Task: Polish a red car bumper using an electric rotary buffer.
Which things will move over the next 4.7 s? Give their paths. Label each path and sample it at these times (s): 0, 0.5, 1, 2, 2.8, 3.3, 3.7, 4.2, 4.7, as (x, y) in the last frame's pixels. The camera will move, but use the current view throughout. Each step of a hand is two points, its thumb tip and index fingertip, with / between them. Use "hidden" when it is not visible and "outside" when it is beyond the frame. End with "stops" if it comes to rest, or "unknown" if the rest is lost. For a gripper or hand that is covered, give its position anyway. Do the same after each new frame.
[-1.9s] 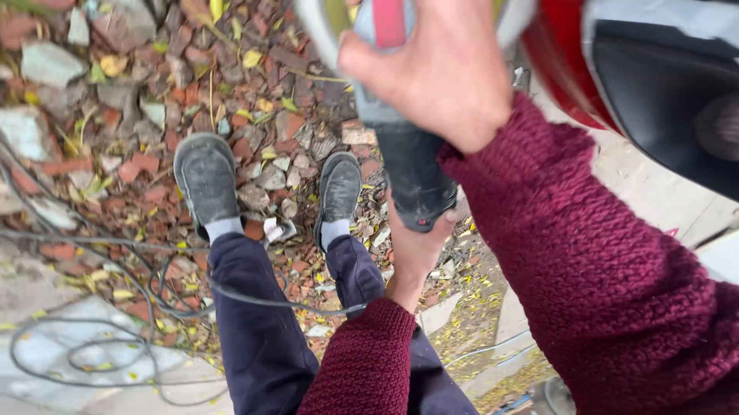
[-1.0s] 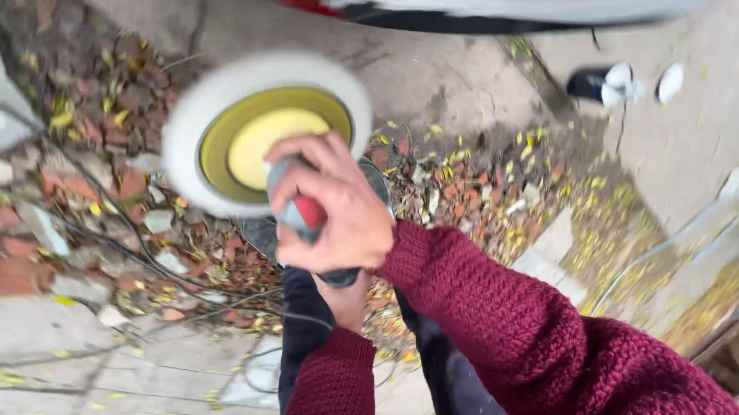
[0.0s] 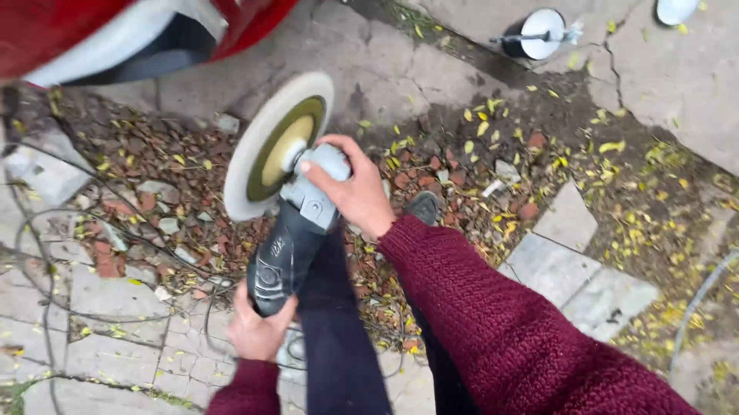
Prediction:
electric rotary buffer: (294, 196) (265, 152) (271, 123) (272, 134) (262, 134) (234, 139) (257, 120) (264, 122) (269, 97)
left hand: (296, 291)/(250, 272) (321, 244)/(269, 240) (343, 204)/(293, 212) (310, 223)/(258, 217) (309, 227)/(254, 222) (296, 228)/(235, 223) (304, 221)/(253, 215) (317, 224)/(258, 216) (317, 209)/(258, 203)
right hand: (304, 168)/(316, 142) (250, 122)/(250, 93) (249, 80)/(245, 48) (264, 93)/(265, 73) (255, 83)/(256, 58) (242, 91)/(241, 63) (260, 76)/(261, 53) (269, 66)/(269, 42) (278, 45)/(278, 25)

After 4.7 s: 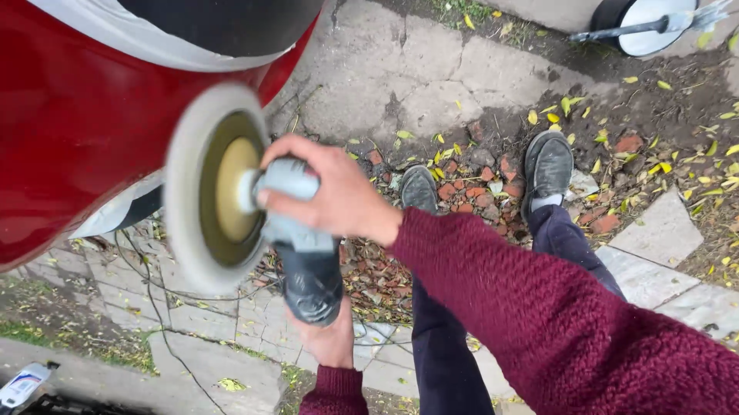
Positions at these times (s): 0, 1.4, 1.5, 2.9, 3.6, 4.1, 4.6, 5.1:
electric rotary buffer: (277, 211) (271, 225) (228, 259) (266, 213) (314, 163) (312, 176) (285, 227) (232, 260)
left hand: (343, 297)/(283, 295) (355, 316)/(294, 311) (350, 317)/(284, 318) (372, 261)/(309, 265) (419, 195)/(370, 206) (402, 223)/(345, 232) (375, 279)/(319, 280) (368, 303)/(311, 296)
right hand: (267, 207)/(268, 170) (253, 206)/(260, 170) (221, 259)/(221, 207) (266, 215)/(257, 168) (318, 156)/(303, 123) (311, 168)/(302, 137) (262, 232)/(258, 194) (197, 296)/(194, 255)

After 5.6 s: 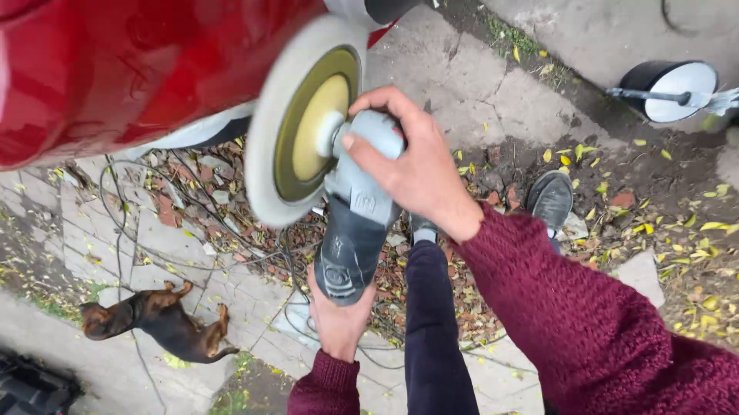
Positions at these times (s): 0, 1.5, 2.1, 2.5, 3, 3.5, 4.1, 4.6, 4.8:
electric rotary buffer: (344, 173) hidden outside outside hidden hidden hidden hidden hidden
black power cord: (277, 259) (277, 259) (277, 259) (277, 259) (277, 259) (277, 259) outside outside outside
left hand: (373, 284)/(319, 258) outside outside outside outside outside outside outside outside

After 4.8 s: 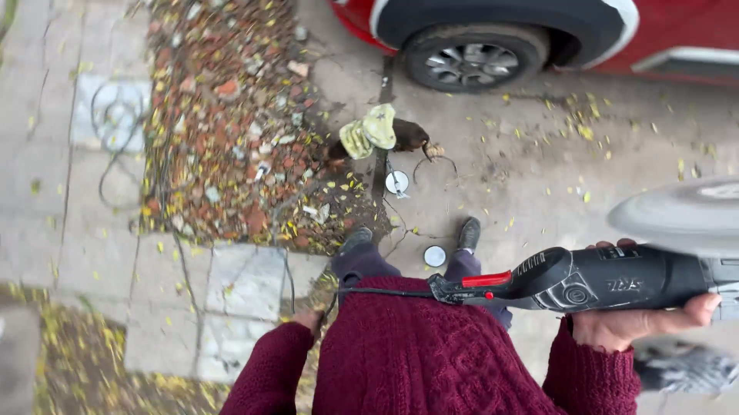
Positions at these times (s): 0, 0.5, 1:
electric rotary buffer: (647, 270) outside (674, 299)
black power cord: (329, 304) (427, 366) outside
left hand: (318, 323)/(319, 316) (428, 414)/(422, 400) outside
right hand: (711, 309)/(662, 241) outside outside/(645, 280)

